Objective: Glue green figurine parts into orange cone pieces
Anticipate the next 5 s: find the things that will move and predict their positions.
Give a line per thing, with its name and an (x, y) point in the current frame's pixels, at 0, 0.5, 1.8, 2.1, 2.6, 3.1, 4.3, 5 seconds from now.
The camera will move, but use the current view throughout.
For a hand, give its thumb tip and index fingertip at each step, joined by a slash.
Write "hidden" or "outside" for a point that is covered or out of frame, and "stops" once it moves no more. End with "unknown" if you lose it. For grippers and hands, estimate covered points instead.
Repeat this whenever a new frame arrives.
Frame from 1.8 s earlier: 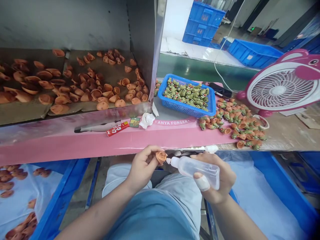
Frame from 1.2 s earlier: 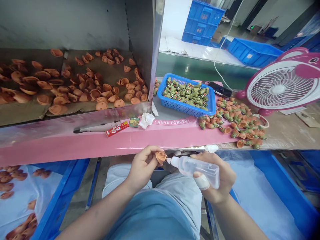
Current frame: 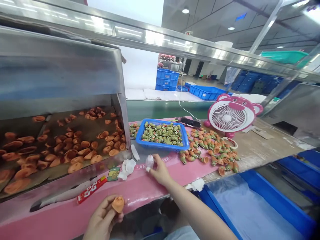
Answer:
orange cone piece: (118, 204) hidden (139, 234) (140, 234) (141, 235) outside outside outside
green figurine part: hidden hidden (146, 229) (145, 231) (146, 230) outside outside outside
right hand: (148, 169)/(149, 160) (164, 132)/(165, 128) (159, 236)/(147, 228) (159, 239)/(145, 229) (164, 231)/(146, 229) outside outside/(162, 239) outside

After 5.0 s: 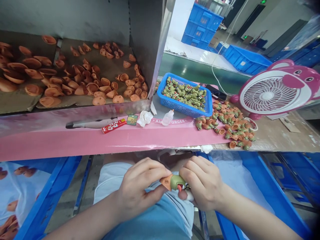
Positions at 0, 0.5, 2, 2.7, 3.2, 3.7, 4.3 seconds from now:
orange cone piece: (166, 182) (162, 180) (161, 169) (169, 173) (161, 171) (153, 168) (189, 122)
green figurine part: (178, 183) (174, 179) (172, 172) (175, 176) (168, 174) (161, 171) (196, 123)
left hand: (165, 182)/(175, 177) (159, 183)/(168, 177) (163, 176)/(163, 161) (173, 180)/(170, 166) unknown
right hand: (181, 196)/(179, 179) (178, 190)/(180, 183) (173, 172)/(177, 173) (176, 175)/(179, 179) unknown

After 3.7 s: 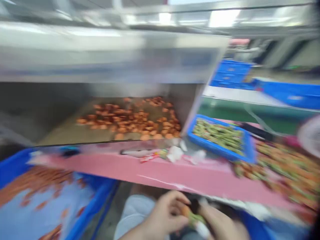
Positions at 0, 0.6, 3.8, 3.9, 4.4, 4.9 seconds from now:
clear plastic glue bottle: (197, 157) (197, 157) (197, 157) (197, 157) (199, 155) (227, 183)
orange cone piece: (186, 213) (234, 165) (260, 174) stops
green figurine part: (195, 221) (237, 167) hidden hidden hidden hidden
orange cone piece: hidden hidden (149, 114) (150, 118) (178, 206) (183, 201)
left hand: (198, 229)/(192, 207) (187, 197)/(183, 188) (150, 112)/(154, 111) (151, 117)/(155, 115) (179, 206)/(179, 208) unknown

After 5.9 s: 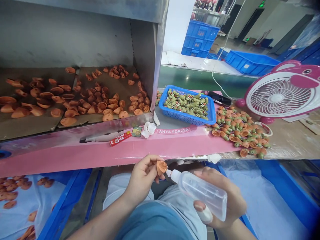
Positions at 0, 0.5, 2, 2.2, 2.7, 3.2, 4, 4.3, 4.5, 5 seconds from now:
clear plastic glue bottle: (201, 191) (197, 187) (196, 186) (196, 186) (195, 187) (199, 186) (195, 188) (195, 185) stops
right hand: (194, 200)/(198, 174) (193, 195)/(195, 175) (192, 191)/(195, 176) (192, 191)/(194, 176) (190, 192)/(193, 176) (194, 191)/(197, 172) (190, 194)/(194, 176) (190, 192)/(194, 173) stops

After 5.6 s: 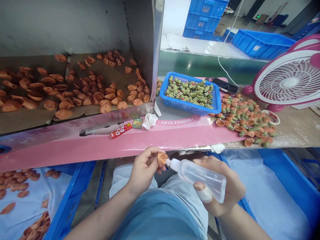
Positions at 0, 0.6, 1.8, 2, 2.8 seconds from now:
right hand: (195, 183)/(200, 164) (194, 184)/(198, 164) (195, 174)/(200, 161) (192, 173)/(197, 161) (191, 178)/(194, 165)

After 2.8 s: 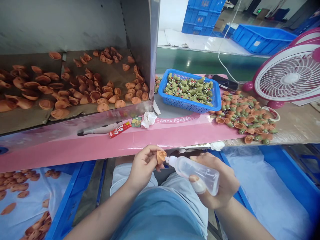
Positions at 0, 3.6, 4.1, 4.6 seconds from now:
clear plastic glue bottle: (196, 173) (162, 124) stops
orange cone piece: (161, 157) hidden hidden (147, 160)
right hand: (191, 177)/(193, 164) (188, 91)/(190, 87) unknown

